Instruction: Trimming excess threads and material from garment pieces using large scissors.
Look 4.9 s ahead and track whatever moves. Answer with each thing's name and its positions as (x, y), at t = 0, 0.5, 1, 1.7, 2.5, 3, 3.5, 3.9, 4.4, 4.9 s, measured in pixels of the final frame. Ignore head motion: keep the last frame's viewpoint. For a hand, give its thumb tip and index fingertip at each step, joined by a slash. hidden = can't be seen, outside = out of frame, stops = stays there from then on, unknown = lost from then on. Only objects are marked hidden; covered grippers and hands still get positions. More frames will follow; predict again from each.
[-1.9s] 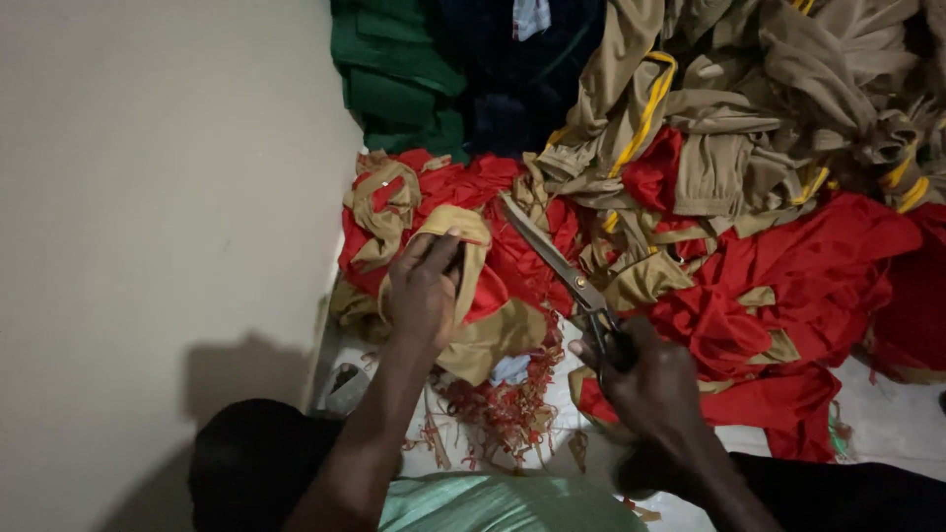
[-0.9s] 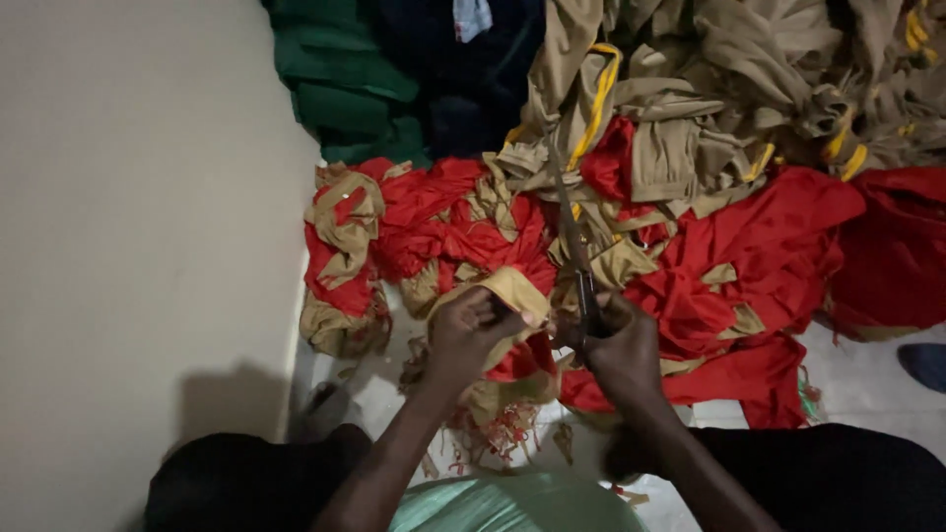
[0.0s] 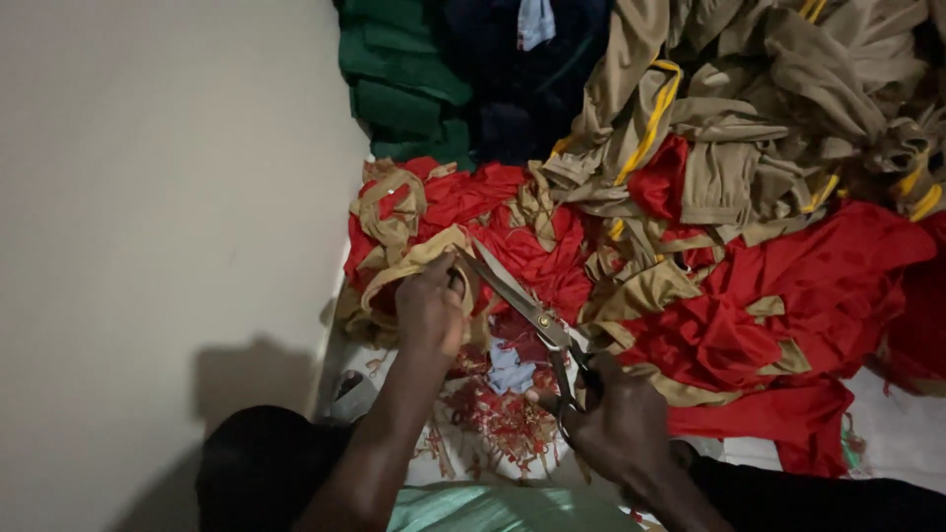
large metal scissors with black handles: (542, 321) (540, 319) (543, 316) (558, 309) (560, 312) (571, 306) (567, 313) (599, 290) (570, 309) (575, 309)
red and tan garment: (443, 293) (463, 310) (461, 302) (468, 304) (470, 305) (475, 304) (484, 310) (491, 308) (489, 310) (484, 306)
left hand: (441, 261)/(447, 256) (449, 260)/(458, 258) (469, 260)/(481, 270) (466, 264)/(458, 267) (468, 268)/(439, 268) (496, 271)/(485, 262) (489, 279)/(478, 262) (495, 278)/(490, 270) (487, 279)/(489, 256) (462, 268)/(473, 264)
right hand: (538, 401)/(584, 393) (542, 388)/(570, 383) (543, 383)/(573, 376) (555, 372)/(600, 353) (561, 379)/(606, 357) (569, 371)/(612, 355) (602, 368)/(616, 347) (605, 362)/(632, 354) (596, 360)/(620, 367) (617, 391)/(626, 354)

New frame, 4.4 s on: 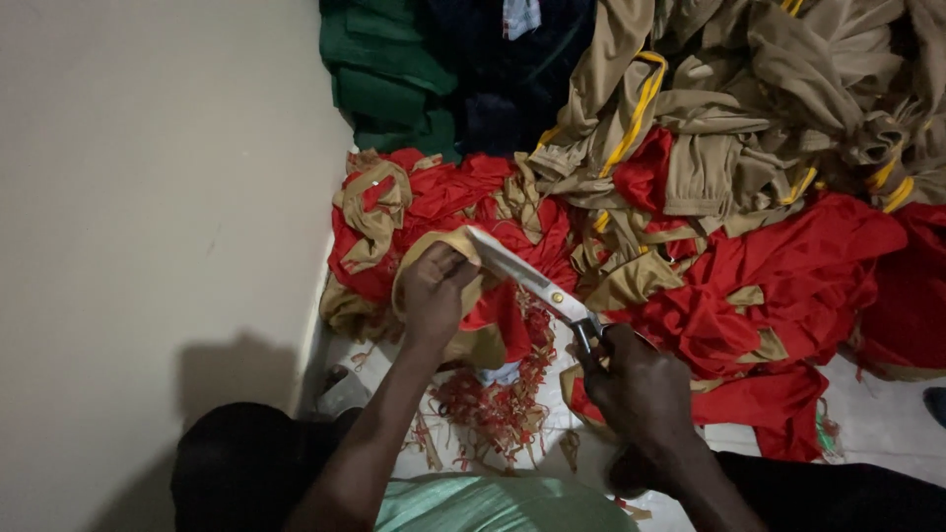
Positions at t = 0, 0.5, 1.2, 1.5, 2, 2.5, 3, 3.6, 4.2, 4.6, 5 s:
large metal scissors with black handles: (557, 297) (563, 297) (560, 298) (576, 283) (584, 266) (612, 256) (574, 261) (602, 250) (619, 244) (576, 268) (563, 291)
red and tan garment: (476, 300) (471, 296) (475, 298) (483, 295) (542, 350) (555, 360) (537, 341) (554, 363) (554, 347) (507, 332) (497, 330)
left hand: (474, 268)/(475, 245) (448, 258)/(459, 253) (473, 261)/(479, 248) (479, 267)/(487, 248) (531, 321)/(522, 295) (514, 292)/(520, 287) (526, 295)/(529, 299) (538, 309)/(543, 316) (551, 312)/(548, 277) (494, 266)/(494, 259) (453, 238)/(455, 243)
right hand: (583, 348)/(607, 354) (605, 378)/(614, 341) (569, 363)/(603, 351) (605, 369)/(612, 336) (591, 346)/(601, 320) (610, 334)/(631, 316) (588, 344)/(591, 319) (598, 322)/(604, 324) (611, 318)/(621, 308) (611, 341)/(617, 315) (604, 338)/(619, 326)

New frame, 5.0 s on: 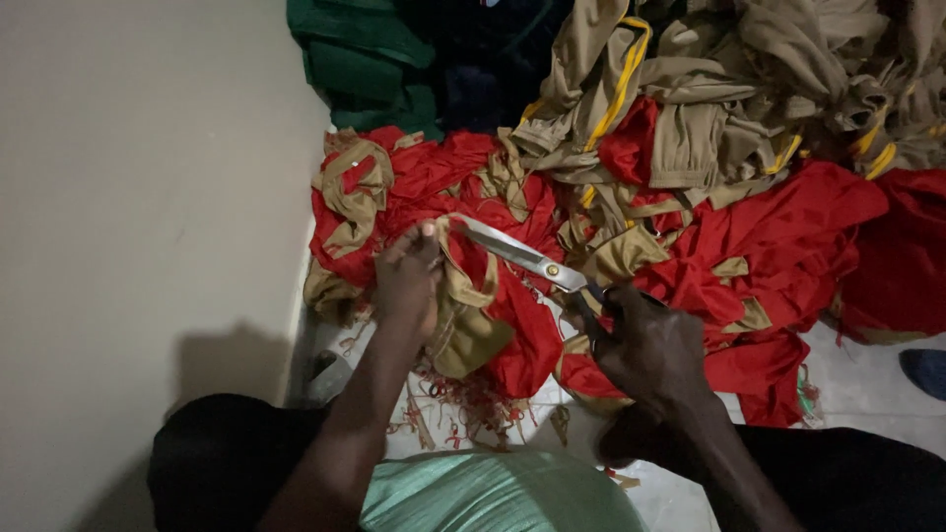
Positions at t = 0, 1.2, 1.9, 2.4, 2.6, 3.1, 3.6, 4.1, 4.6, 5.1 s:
large metal scissors with black handles: (551, 270) (579, 243) (626, 223) (585, 239) (577, 251) (552, 282) (550, 281) (563, 262) (566, 240) (584, 232)
red and tan garment: (485, 313) (540, 319) (537, 316) (508, 326) (503, 323) (490, 319) (488, 319) (495, 313) (534, 339) (528, 330)
left hand: (435, 220)/(438, 225) (548, 333)/(538, 268) (529, 308)/(534, 252) (511, 282)/(520, 265) (491, 251)/(490, 244) (441, 235)/(437, 233) (437, 233)/(434, 232) (472, 247)/(469, 238) (546, 316)/(549, 270) (522, 304)/(525, 264)
right hand: (594, 317)/(609, 304) (559, 316)/(584, 308) (598, 291)/(617, 282) (600, 313)/(611, 300) (613, 319)/(619, 298) (610, 340)/(614, 315) (607, 331)/(614, 313) (600, 320)/(609, 309) (571, 325)/(579, 297) (590, 320)/(596, 295)

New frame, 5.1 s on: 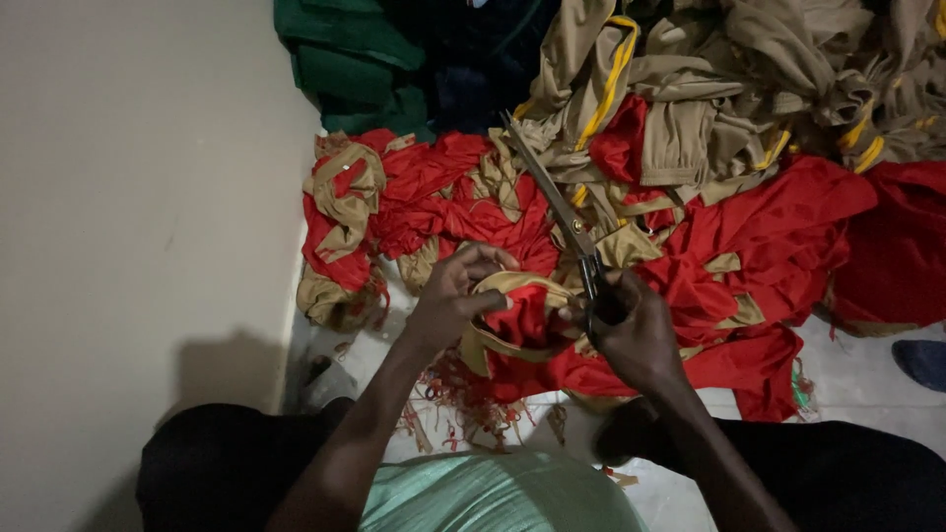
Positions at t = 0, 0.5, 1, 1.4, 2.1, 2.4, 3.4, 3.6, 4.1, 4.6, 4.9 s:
large metal scissors with black handles: (573, 228) (580, 223) (618, 210) (793, 165) (664, 191) (554, 241) (570, 220) (555, 232) (563, 242) (539, 270) (557, 255)
red and tan garment: (520, 328) (524, 329) (559, 327) (592, 301) (559, 286) (531, 292) (525, 292) (510, 304) (496, 302) (483, 301) (482, 295)
left hand: (513, 302)/(515, 262) (517, 306)/(521, 269) (541, 328)/(521, 340) (494, 315)/(487, 331) (499, 279)/(499, 274) (534, 294)/(534, 285) (501, 266)/(510, 265) (516, 276)/(495, 241) (465, 241)/(468, 238) (439, 235)/(440, 236) (442, 229)/(441, 223)
right hand: (582, 316)/(587, 291) (574, 311)/(592, 291) (609, 302)/(622, 270) (721, 249)/(740, 245) (644, 278)/(638, 265) (555, 331)/(556, 311) (563, 301)/(574, 293) (554, 317)/(573, 298) (585, 317)/(599, 298) (592, 330)/(600, 301) (593, 318)/(608, 298)

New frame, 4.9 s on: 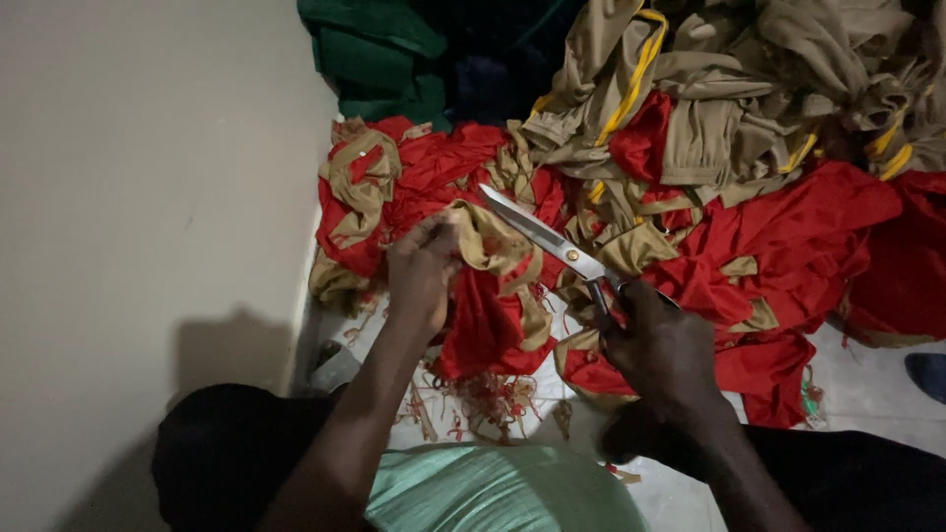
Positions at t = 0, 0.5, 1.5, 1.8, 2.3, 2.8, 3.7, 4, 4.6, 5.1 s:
large metal scissors with black handles: (572, 256) (560, 280) (551, 285) (550, 281) (550, 285) (567, 275) (595, 239) (595, 234) (652, 198) (696, 198)
red and tan garment: (494, 291) (490, 290) (491, 290) (490, 290) (488, 291) (491, 291) (509, 307) (515, 303) (566, 312) (590, 324)
left hand: (458, 223)/(457, 217) (441, 246)/(429, 204) (450, 239)/(433, 203) (461, 242)/(439, 207) (461, 242)/(437, 201) (457, 244)/(446, 202) (495, 245)/(512, 216) (505, 250)/(516, 204) (532, 279)/(526, 244) (540, 299)/(551, 294)
right hand: (604, 321)/(621, 302) (603, 343)/(618, 321) (593, 357)/(604, 330) (599, 349)/(610, 326) (598, 354)/(609, 329) (606, 347)/(616, 322) (575, 308)/(595, 307) (573, 310)/(592, 294) (608, 298)/(619, 293) (654, 285)/(651, 262)

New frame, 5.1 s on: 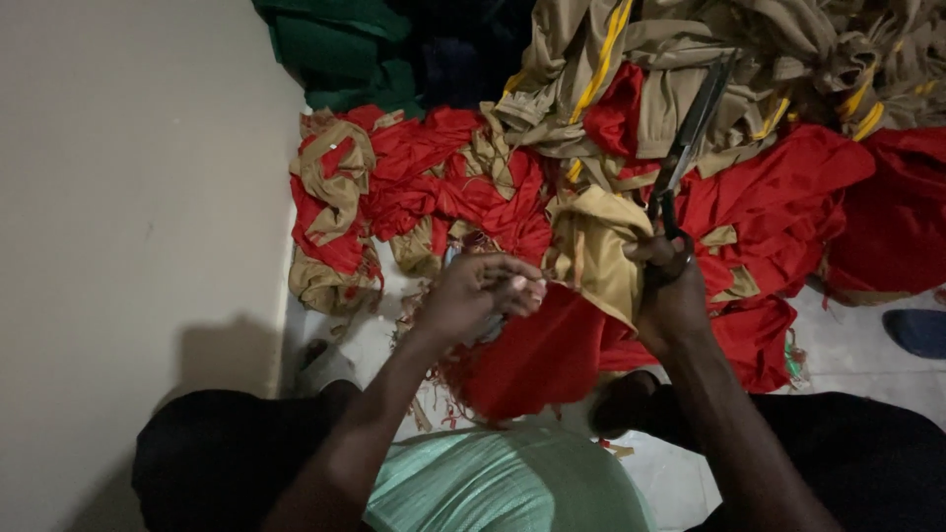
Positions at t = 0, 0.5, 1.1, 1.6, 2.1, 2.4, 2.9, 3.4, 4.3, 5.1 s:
large metal scissors with black handles: (674, 166) (642, 167) (538, 240) (621, 175) (633, 188) (570, 221) (649, 177) (655, 174) (655, 175) (663, 204)
red and tan garment: (573, 303) (554, 259) (484, 274) (575, 330) (532, 305) (510, 292) (546, 286) (551, 282) (557, 296) (528, 305)
left hand: (522, 281)/(533, 275) (534, 299)/(544, 296) (452, 191)/(470, 198) (527, 296)/(521, 287) (501, 250)/(502, 263) (501, 242)/(498, 270) (508, 277)/(496, 241) (523, 278)/(490, 220) (539, 292)/(529, 268) (510, 274)/(511, 284)
right hand: (636, 259)/(632, 236) (586, 247)/(599, 254) (531, 325)/(547, 322) (607, 253)/(608, 248) (621, 252)/(639, 267) (560, 279)/(569, 294) (610, 257)/(628, 263) (604, 256)/(628, 247) (602, 253)/(627, 250) (650, 266)/(653, 276)

